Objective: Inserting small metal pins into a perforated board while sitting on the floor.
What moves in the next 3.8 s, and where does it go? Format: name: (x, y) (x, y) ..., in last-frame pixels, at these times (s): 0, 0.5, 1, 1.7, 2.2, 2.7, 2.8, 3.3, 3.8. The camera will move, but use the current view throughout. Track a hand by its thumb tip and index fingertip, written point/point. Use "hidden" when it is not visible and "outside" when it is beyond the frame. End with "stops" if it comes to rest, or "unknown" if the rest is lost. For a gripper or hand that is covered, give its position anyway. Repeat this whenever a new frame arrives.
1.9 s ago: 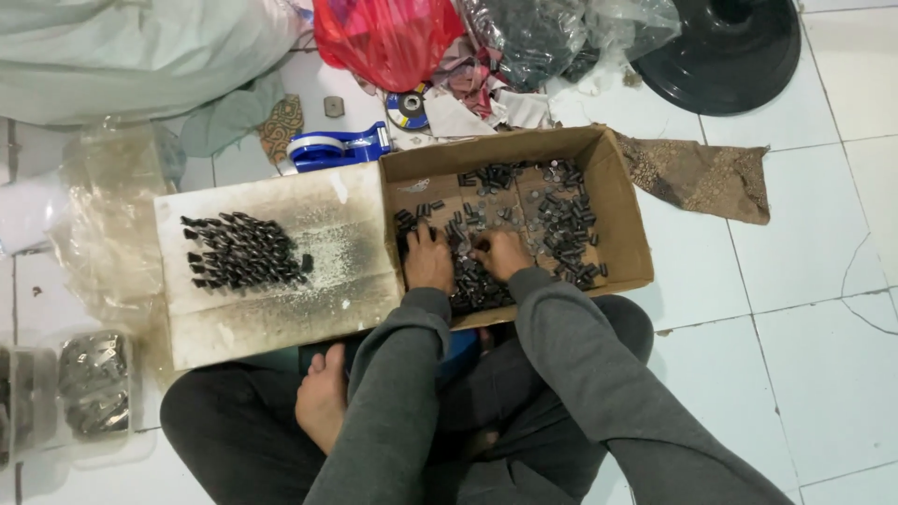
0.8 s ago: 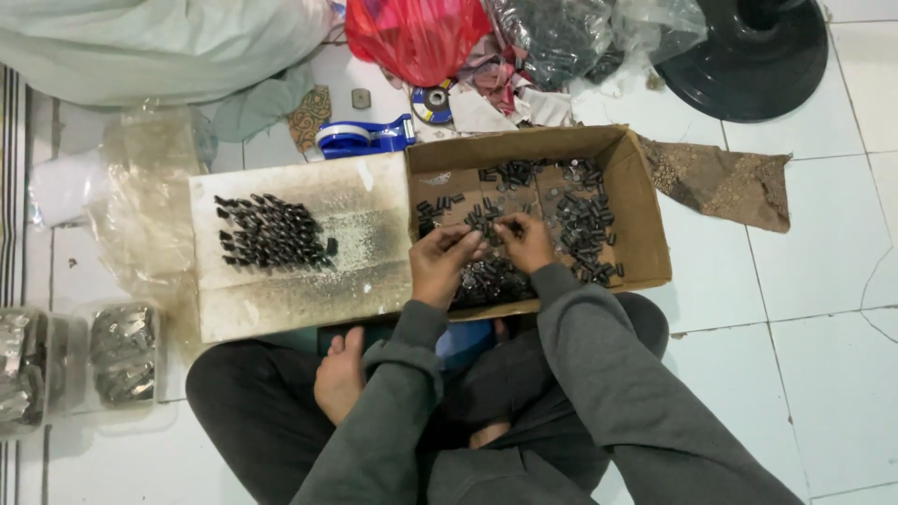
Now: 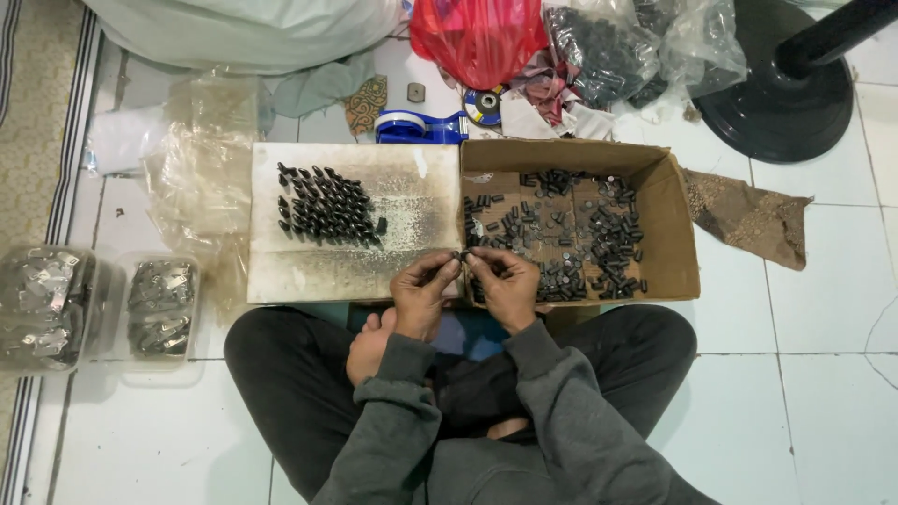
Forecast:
small black metal pin: (463, 255) (454, 261) (447, 258) (441, 259) (414, 246) (391, 243) stops
left hand: (454, 264)/(447, 257) (447, 269)/(440, 264) (437, 264)/(432, 258) (434, 265)/(430, 259) (411, 262)/(408, 258) (403, 265)/(399, 264) (404, 265)/(399, 266) (450, 265)/(447, 260) (501, 251)/(492, 225)
right hand: (474, 257)/(475, 251) (464, 265)/(456, 260) (461, 263)/(453, 253) (446, 266)/(447, 256) (421, 249)/(419, 242) (412, 253)/(404, 220) (413, 254)/(403, 222) (516, 221)/(510, 216) (533, 254)/(531, 250)

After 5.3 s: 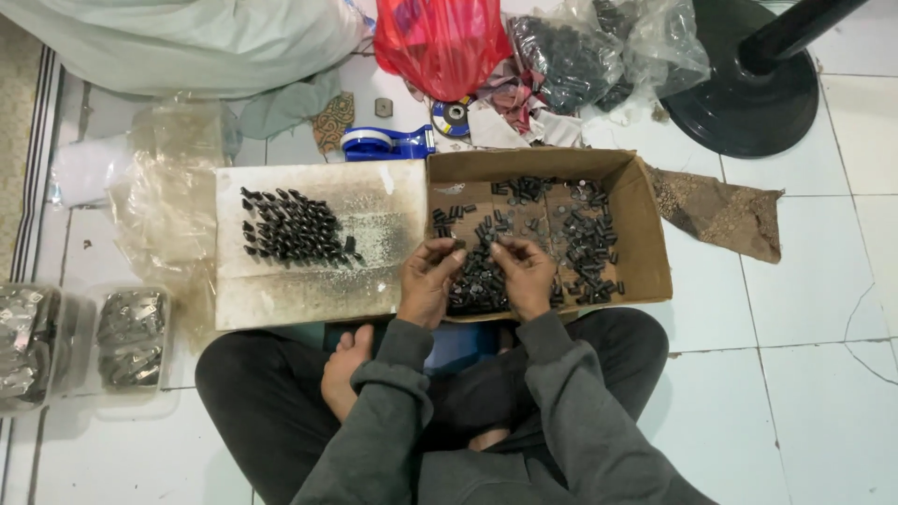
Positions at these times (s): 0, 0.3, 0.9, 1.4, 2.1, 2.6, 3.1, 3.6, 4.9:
small black metal pin: (492, 244) (448, 262) (419, 275) (420, 282) (376, 274) (368, 268) stops
left hand: (460, 253)/(453, 242) (435, 273)/(428, 265) (412, 284)/(404, 276) (412, 295)/(407, 284) (371, 288)/(363, 290) (365, 297)/(362, 298) (366, 297)/(360, 300) (438, 282)/(449, 274) (481, 230)/(476, 217)
right hand: (495, 248)/(501, 243) (455, 266)/(460, 256) (429, 280)/(424, 275) (430, 292)/(425, 284) (381, 281)/(379, 268) (384, 281)/(376, 244) (385, 280)/(378, 250) (504, 239)/(503, 233) (508, 234)/(509, 231)

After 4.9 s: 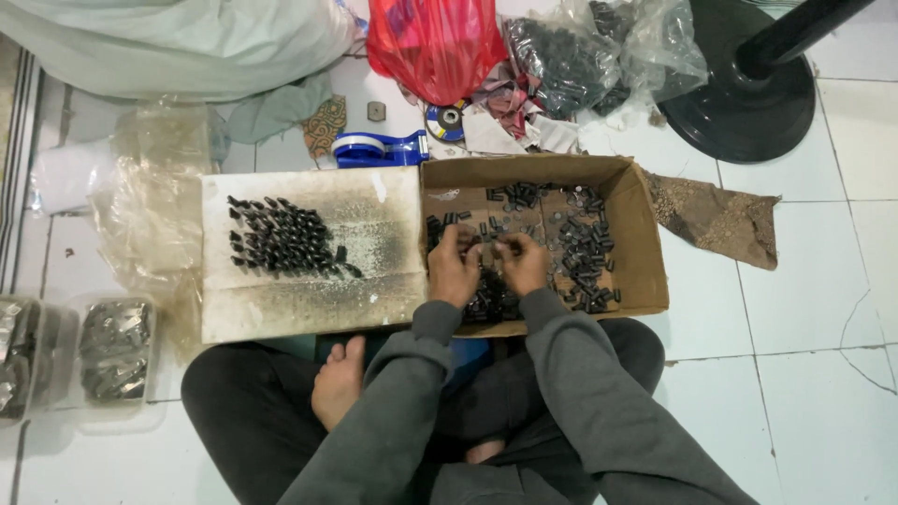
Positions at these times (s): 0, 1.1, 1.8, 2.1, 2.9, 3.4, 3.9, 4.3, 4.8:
small black metal pin: (497, 245) (432, 281) (414, 278) (368, 239) (326, 213) stops
left hand: (473, 243)/(468, 231) (423, 290)/(421, 283) (397, 293)/(396, 286) (374, 291)/(361, 256) (368, 241)/(343, 204) (367, 237)/(330, 207) (425, 232)/(425, 220) (482, 276)/(471, 257) (455, 233)/(446, 237)
right hand: (502, 244)/(503, 241) (442, 289)/(435, 283) (425, 277)/(423, 270) (376, 245)/(368, 228) (350, 214)/(321, 175) (347, 210)/(319, 180) (450, 193)/(442, 170) (512, 263)/(509, 257) (485, 255)/(485, 251)

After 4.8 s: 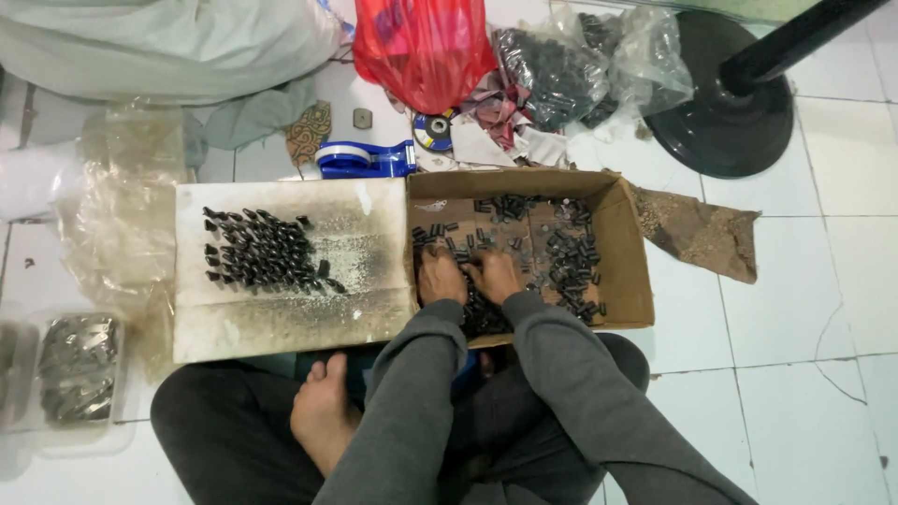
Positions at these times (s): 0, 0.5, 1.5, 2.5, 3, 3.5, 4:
small black metal pin: hidden hidden (428, 286) (422, 285) (415, 285) (375, 262) (317, 228)
left hand: (437, 245)/(429, 247) (455, 251)/(446, 250) (408, 298)/(403, 290) (407, 304)/(401, 292) (407, 301)/(400, 292) (367, 287)/(356, 269) (340, 262)/(330, 244)
right hand: (469, 264)/(470, 260) (474, 271)/(473, 265) (433, 300)/(439, 290) (441, 291)/(434, 280) (426, 295)/(424, 286) (388, 259)/(387, 254) (347, 225)/(329, 190)

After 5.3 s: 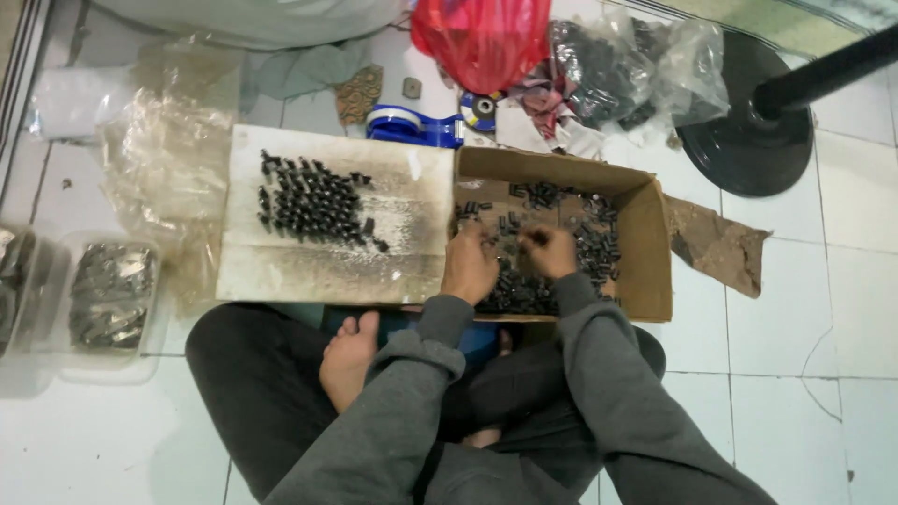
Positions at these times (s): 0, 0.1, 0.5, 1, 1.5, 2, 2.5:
small black metal pin: hidden hidden hidden (523, 250) (530, 250) (512, 260) (469, 264)
small silver metal piece: hidden hidden hidden hidden (503, 242) (484, 247) (460, 255)
left hand: (487, 247)/(486, 231) (490, 257)/(484, 237) (472, 262)/(465, 235) (478, 257)/(474, 258) (507, 267)/(501, 236) (473, 255)/(474, 241) (449, 265)/(446, 255)
right hand: (523, 239)/(524, 233) (521, 255)/(523, 250) (513, 256)/(514, 251) (516, 253)/(519, 252) (528, 253)/(530, 247) (516, 269)/(519, 261) (479, 273)/(481, 264)

